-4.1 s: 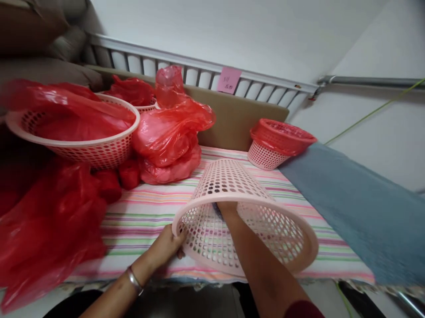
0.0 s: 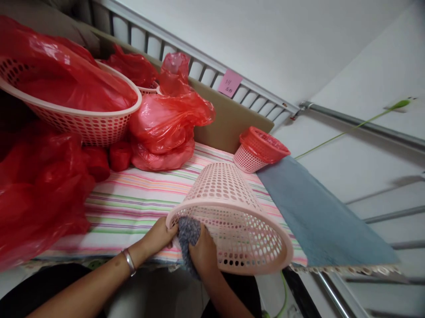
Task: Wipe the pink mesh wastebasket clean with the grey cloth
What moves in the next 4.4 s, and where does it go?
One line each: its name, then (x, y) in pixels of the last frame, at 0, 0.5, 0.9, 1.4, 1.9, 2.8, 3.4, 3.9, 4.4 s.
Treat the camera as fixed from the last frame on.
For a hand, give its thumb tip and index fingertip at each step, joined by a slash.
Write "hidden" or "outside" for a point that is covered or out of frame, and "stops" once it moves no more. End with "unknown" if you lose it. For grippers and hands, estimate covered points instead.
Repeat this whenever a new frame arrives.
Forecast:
pink mesh wastebasket: (226, 219) (226, 216) (229, 216) (233, 221) (222, 216) (222, 218) (210, 226) (232, 255) outside
grey cloth: (188, 238) (206, 213) (204, 214) (197, 228) (204, 215) (203, 215) (174, 267) (241, 290) outside
left hand: (182, 223)/(183, 226) (175, 217)/(178, 223) (190, 236)/(187, 246) (190, 226)/(186, 238) (175, 217)/(173, 228) (174, 216)/(174, 226) (166, 229)/(167, 231) outside/(150, 268) outside
right hand: (193, 240)/(196, 223) (204, 191)/(208, 187) (206, 194)/(207, 190) (204, 223)/(204, 213) (202, 193)/(202, 187) (205, 195)/(205, 191) (186, 274)/(179, 255) unknown

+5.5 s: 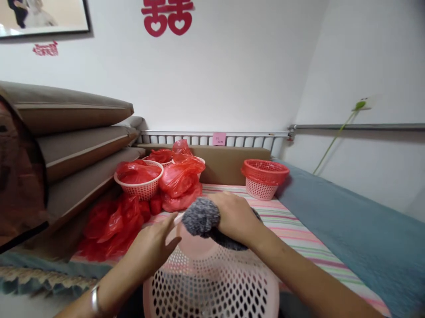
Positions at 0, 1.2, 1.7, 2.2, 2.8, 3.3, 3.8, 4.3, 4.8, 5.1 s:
pink mesh wastebasket: (209, 272) hidden (192, 280) (183, 282) (185, 280) (176, 278) (180, 284) (173, 281) (177, 276) (170, 272)
grey cloth: (205, 219) (202, 220) (233, 244) (213, 238) (200, 227) (219, 244) (202, 230) (221, 247) (207, 228) (221, 255)
right hand: (214, 211)/(209, 208) (210, 216)/(205, 208) (235, 240)/(231, 225) (219, 237)/(214, 222) (207, 224)/(203, 217) (220, 237)/(220, 224) (206, 228)/(202, 213) (218, 241)/(218, 228) (209, 224)/(209, 212) (219, 246)/(221, 243)

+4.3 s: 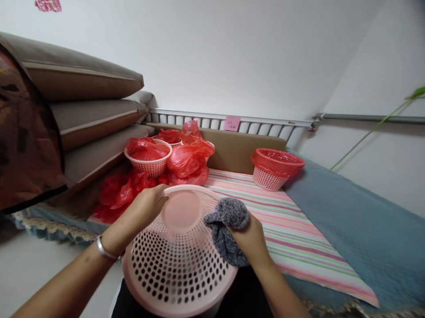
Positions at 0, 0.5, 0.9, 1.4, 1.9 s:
pink mesh wastebasket: (181, 247) (184, 244) (177, 240) (184, 225) (182, 225)
grey cloth: (228, 226) (216, 207) (226, 233) (234, 252) (193, 273)
left hand: (171, 197)/(172, 198) (179, 188)/(179, 191) (168, 188)/(167, 192) (164, 182)/(165, 180) (146, 206)/(148, 202)
right hand: (225, 220)/(227, 209) (218, 204)/(219, 193) (225, 224)/(226, 223) (228, 245)/(231, 231) (204, 273)/(199, 251)

